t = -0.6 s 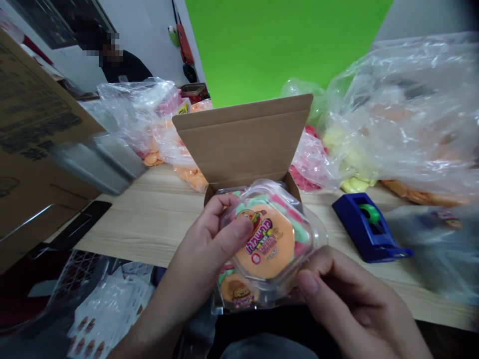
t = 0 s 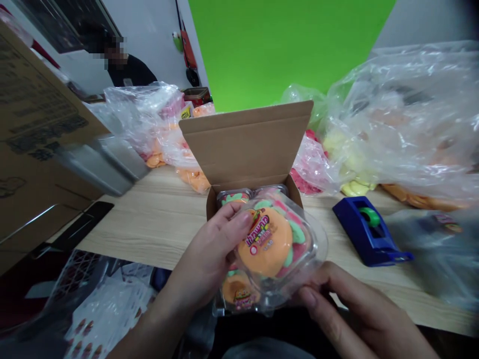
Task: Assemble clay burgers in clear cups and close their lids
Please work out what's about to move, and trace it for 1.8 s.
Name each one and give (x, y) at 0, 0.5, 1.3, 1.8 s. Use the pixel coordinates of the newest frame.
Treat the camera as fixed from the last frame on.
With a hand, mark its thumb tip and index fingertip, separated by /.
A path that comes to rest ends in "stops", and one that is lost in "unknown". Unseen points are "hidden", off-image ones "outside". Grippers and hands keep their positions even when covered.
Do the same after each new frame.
clay burger in clear cup: (275, 246) (267, 233) (271, 250) (264, 238)
left hand: (252, 212)/(258, 213) (250, 212)/(246, 207) (255, 220)/(256, 220) (256, 227)/(243, 212)
right hand: (301, 292)/(292, 301) (299, 271)/(303, 300) (286, 279)/(288, 303) (289, 272)/(297, 307)

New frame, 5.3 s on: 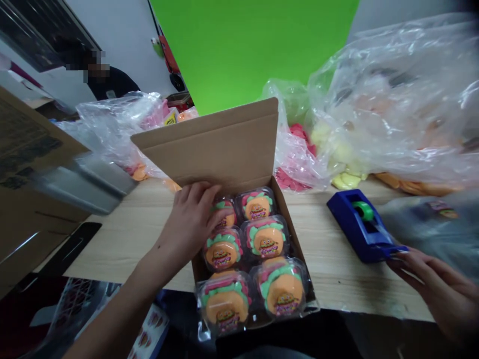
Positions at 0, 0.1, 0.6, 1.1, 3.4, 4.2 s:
clay burger in clear cup: (256, 205) (256, 205) (269, 217) (279, 222) (260, 206) (260, 206)
clay burger in clear cup: (282, 289) (282, 289) (282, 289) (282, 289) (282, 289) (282, 275)
left hand: (234, 216)/(227, 197) (248, 223)/(239, 206) (257, 195)/(251, 203) (261, 197)/(256, 204) (293, 322)/(282, 267) (281, 244)/(276, 245)
right hand: (407, 259)/(401, 252) (407, 258)/(401, 253) (408, 258)/(402, 252) (408, 264)/(407, 263) (405, 259)/(400, 259) (412, 260)/(410, 262)

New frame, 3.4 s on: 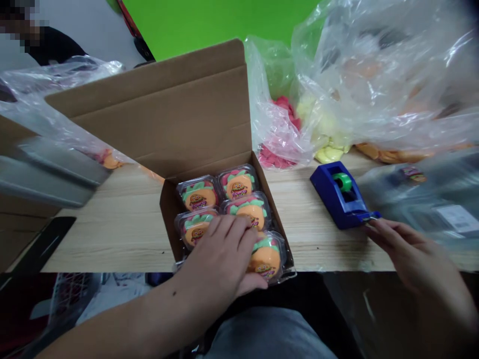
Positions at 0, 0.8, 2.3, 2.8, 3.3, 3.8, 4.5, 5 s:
yellow cardboard burger display box: (210, 184) (210, 184) hidden (219, 227) (217, 230) (99, 234) (66, 232) outside
left hand: (268, 289)/(260, 241) (248, 218)/(247, 220) unknown
right hand: (375, 224)/(371, 224) (381, 224)/(379, 226) (363, 216)/(365, 229) (345, 242)/(342, 248) unknown

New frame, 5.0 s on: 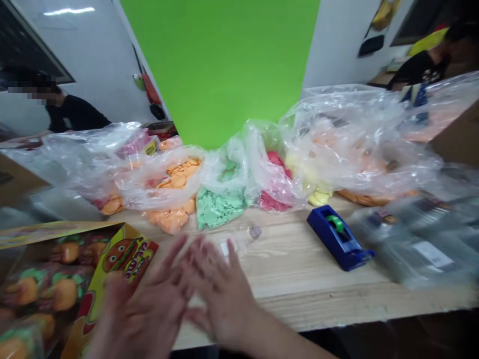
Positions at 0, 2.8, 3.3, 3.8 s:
empty clear clamshell cup: hidden (459, 219) (478, 216) (361, 229)
right hand: (194, 304)/(190, 260) outside/(473, 206) outside (407, 272)/(368, 232)

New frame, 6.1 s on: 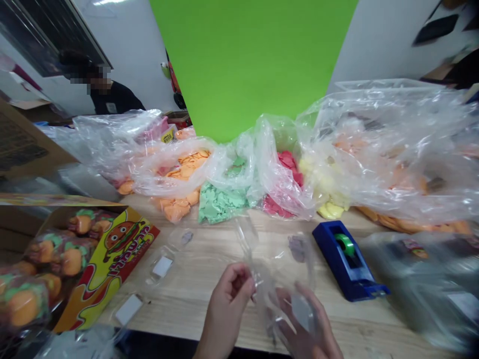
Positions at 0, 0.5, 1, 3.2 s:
empty clear clamshell cup: (258, 269) (255, 264) (235, 271) (214, 254)
empty clear clamshell cup: hidden hidden (318, 291) (252, 267)
left hand: (257, 277)/(257, 272) (260, 263)/(255, 258) (221, 254)/(218, 248) (341, 306)/(341, 282)

